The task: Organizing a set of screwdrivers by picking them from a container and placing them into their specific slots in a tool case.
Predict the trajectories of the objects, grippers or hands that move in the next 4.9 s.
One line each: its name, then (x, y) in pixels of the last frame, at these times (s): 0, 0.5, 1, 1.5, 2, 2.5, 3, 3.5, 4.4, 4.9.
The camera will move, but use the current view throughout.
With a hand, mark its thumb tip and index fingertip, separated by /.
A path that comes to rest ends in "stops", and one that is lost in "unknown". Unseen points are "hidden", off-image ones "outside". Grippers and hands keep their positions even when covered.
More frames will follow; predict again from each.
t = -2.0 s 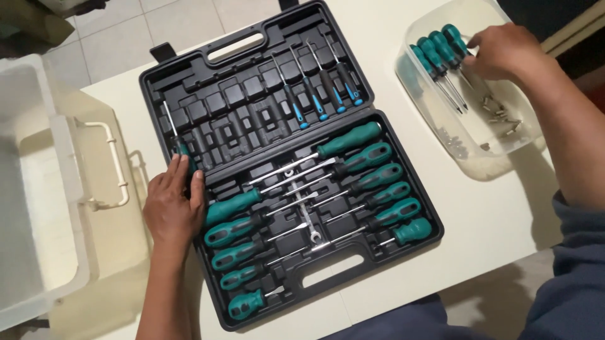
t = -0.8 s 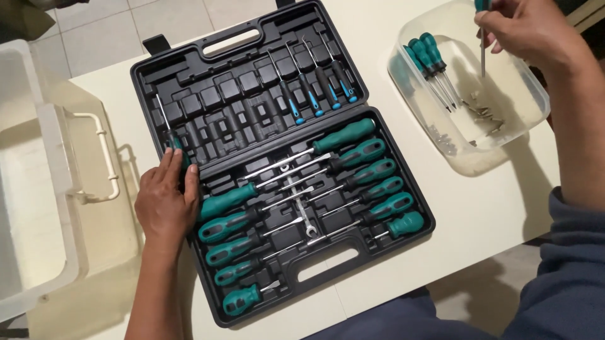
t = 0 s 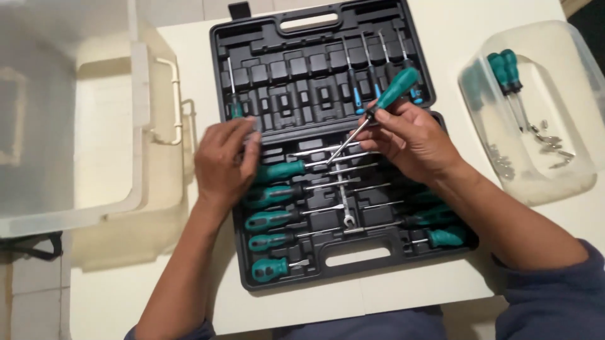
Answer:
green-handled screwdriver: (376, 110) (364, 120) (365, 128) (353, 133) (352, 137) (352, 148) (340, 155) (327, 169) (325, 166) (263, 94)
left hand: (259, 137)/(256, 123) (316, 172)/(319, 158) (317, 169)/(318, 158) (294, 153)/(295, 147) (293, 156)/(294, 144) (295, 164)/(298, 149) (303, 173)/(304, 161) (309, 184)/(309, 176) (271, 156)/(272, 146) (252, 130)/(247, 118)
right hand: (379, 111)/(369, 106) (367, 124)/(357, 118) (366, 128)/(361, 131) (378, 109)/(369, 121) (375, 106)/(369, 132) (371, 113)/(368, 148) (353, 136)/(342, 145) (336, 176)/(320, 157) (336, 180)/(320, 163) (265, 109)/(262, 80)

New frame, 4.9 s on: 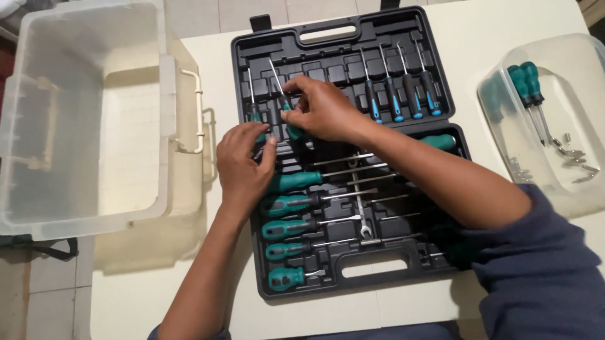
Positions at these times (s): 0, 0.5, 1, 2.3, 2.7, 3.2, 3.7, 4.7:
green-handled screwdriver: (285, 104) (271, 105) stops
left hand: (274, 139)/(269, 127) (280, 141)/(268, 128) (279, 142)/(268, 136) (283, 145)/(275, 119) (283, 144)/(276, 119) (282, 144)/(275, 119) (283, 144)/(264, 112) (294, 150)/(275, 119)
right hand: (287, 119)/(284, 90) (267, 114)/(269, 95) (274, 109)/(270, 100) (282, 96)/(260, 74) (277, 93)/(261, 75) (280, 96)/(261, 77) (284, 95)/(263, 77) (426, 98)/(412, 75)

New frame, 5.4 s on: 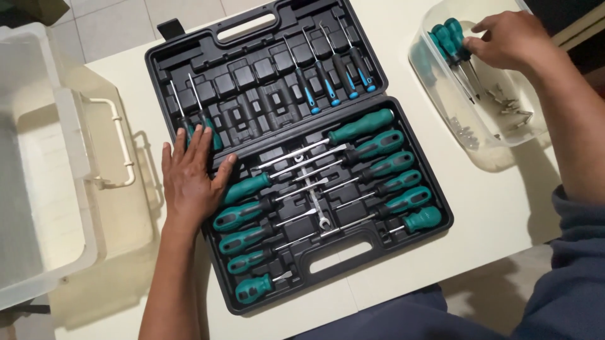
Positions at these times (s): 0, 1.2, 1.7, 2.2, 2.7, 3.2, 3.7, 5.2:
green-handled screwdriver: (463, 53) (469, 15) (310, 117) (308, 125) (304, 142) (265, 173) (212, 105) (221, 106)
left hand: (232, 159)/(208, 128) (233, 158)/(208, 128) (256, 172)/(265, 163) (251, 177)/(272, 170) (247, 169)/(257, 166) (214, 158)/(226, 152) (223, 156)/(214, 137) (241, 159)/(216, 130)
right hand: (463, 40)/(475, 31) (469, 5)/outside (319, 113)/(312, 96) (324, 119)/(315, 105) (330, 124)/(322, 114) (278, 186)/(275, 181) (198, 105)/(214, 102) (221, 75)/(222, 78)

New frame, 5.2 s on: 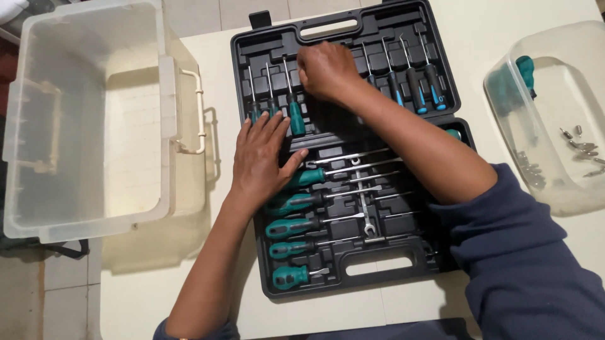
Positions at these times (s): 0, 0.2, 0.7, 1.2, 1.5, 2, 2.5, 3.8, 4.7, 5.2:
green-handled screwdriver: (531, 92) (531, 92) (531, 92) (531, 92) (531, 92) (531, 92) (531, 92) (531, 92) (534, 82) (558, 82)
left hand: (305, 151)/(288, 119) (318, 144)/(297, 108) (319, 138)/(299, 106) (320, 137)/(301, 106) (320, 137)/(301, 106) (321, 137)/(300, 106) (279, 126)/(280, 114) (269, 134)/(269, 128) stops
right hand: (300, 70)/(301, 73) (304, 83)/(279, 68) (306, 88)/(282, 73) (306, 97)/(281, 73) (305, 95)/(282, 73) (305, 88)/(287, 71) (388, 94)/(376, 66) (579, 108)/(586, 98) (521, 74)/(533, 64) (551, 64)/(557, 45)

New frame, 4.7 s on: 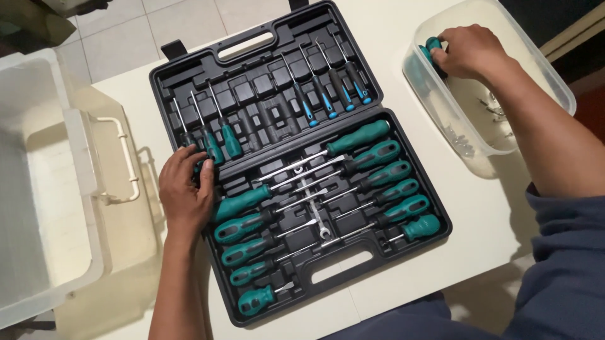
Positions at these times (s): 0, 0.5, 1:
green-handled screwdriver: (442, 59) (459, 56) (478, 20)
right hand: (432, 52)/(442, 41) (452, 40)/(454, 21) outside/(466, 13)

